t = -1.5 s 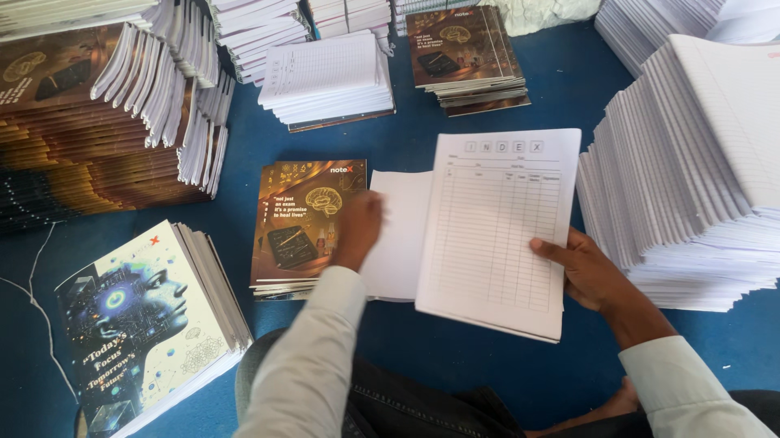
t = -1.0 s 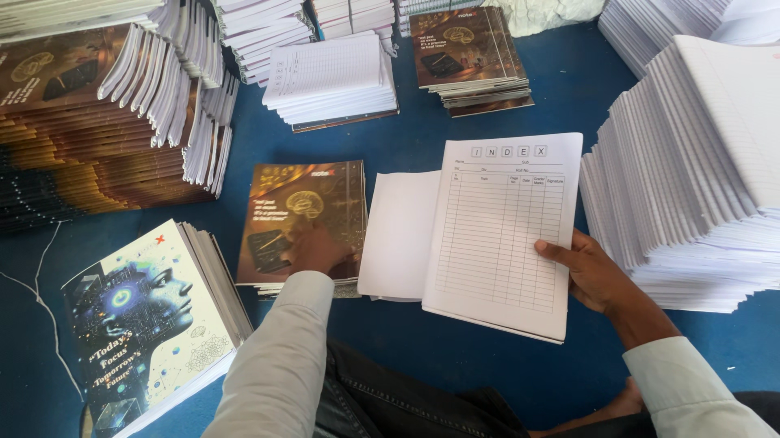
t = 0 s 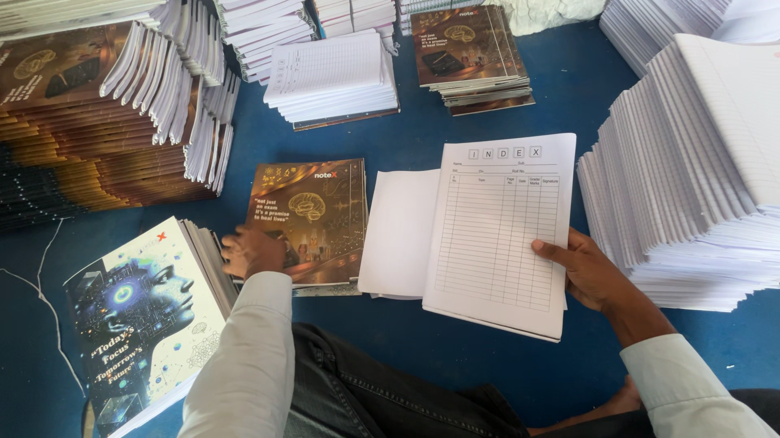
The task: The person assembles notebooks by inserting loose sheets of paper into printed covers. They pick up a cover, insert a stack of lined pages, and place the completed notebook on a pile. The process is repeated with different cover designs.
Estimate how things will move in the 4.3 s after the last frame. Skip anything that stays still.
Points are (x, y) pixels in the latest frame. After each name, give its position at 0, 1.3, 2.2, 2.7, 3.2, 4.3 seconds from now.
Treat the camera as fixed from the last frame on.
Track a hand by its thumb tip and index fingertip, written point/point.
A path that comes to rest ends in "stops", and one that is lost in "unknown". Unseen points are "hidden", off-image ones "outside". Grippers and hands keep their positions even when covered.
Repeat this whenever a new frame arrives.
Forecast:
page bundle with index sheet: (500, 236) (513, 237) (549, 213) (556, 201) (510, 225) (491, 227)
brown noteX notebook cover: (306, 223) (392, 228) (390, 214) (395, 215) (421, 207) (463, 238)
left hand: (288, 243)/(239, 233) (397, 297)/(409, 255) (392, 250)/(385, 248) (404, 255)/(397, 251) (410, 226)/(401, 234) (394, 211)/(407, 208)
right hand: (535, 244)/(530, 231) (548, 244)/(545, 233) (572, 226)/(571, 216) (565, 224)/(565, 212) (536, 237)/(535, 227) (517, 250)/(506, 244)

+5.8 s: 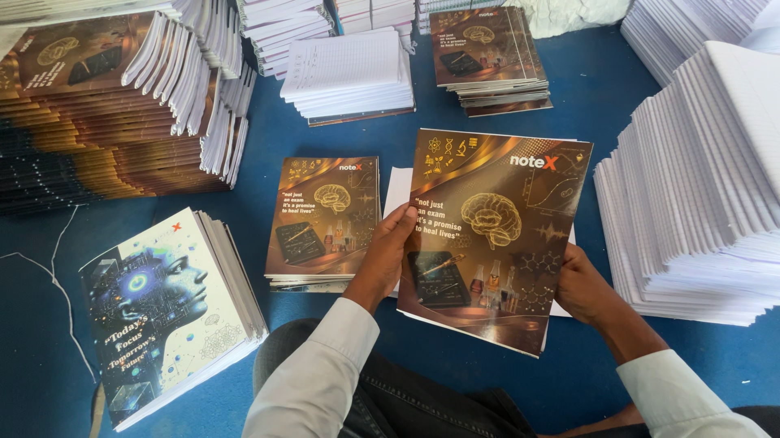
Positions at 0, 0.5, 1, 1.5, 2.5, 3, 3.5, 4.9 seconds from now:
brown noteX notebook cover: (494, 237) (494, 239) (479, 228) (467, 209) (176, 246) (166, 299) (164, 296) (157, 311)
open folded blank white sheets: (397, 195) (397, 195) (397, 195) (397, 195) (397, 195) (397, 195) (397, 195) (477, 238)
left hand: (413, 209)/(429, 205) (425, 216)/(432, 204) (428, 216)/(427, 201) (417, 208)/(419, 195) (156, 301)/(151, 279) (126, 347)/(124, 332) (137, 354)/(102, 366) (385, 261)/(374, 250)
right hand: (532, 261)/(520, 261) (530, 265)/(521, 264) (535, 230)/(531, 213) (531, 238)/(525, 213) (513, 249)/(512, 248) (513, 261)/(519, 265) (512, 260)/(516, 264) (516, 306)/(505, 284)

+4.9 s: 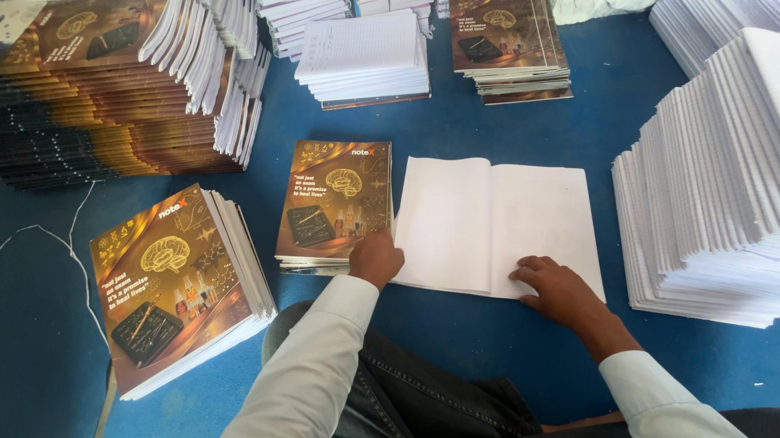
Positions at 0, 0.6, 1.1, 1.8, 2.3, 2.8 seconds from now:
open folded blank white sheets: (492, 229) (507, 228) (537, 228) stops
bundle of lined pages: (765, 80) (765, 80) outside outside (721, 141) (616, 174)
left hand: (396, 250)/(385, 239) (408, 250)/(397, 246) (445, 241)/(428, 243) (674, 127)/(714, 161) (591, 188)/(588, 161) (507, 215)/(502, 209)
right hand: (527, 300)/(516, 278) (581, 220)/(597, 192) (768, 162)/outside (684, 178)/(711, 162) (690, 177)/(775, 150) (629, 223)/(626, 204)

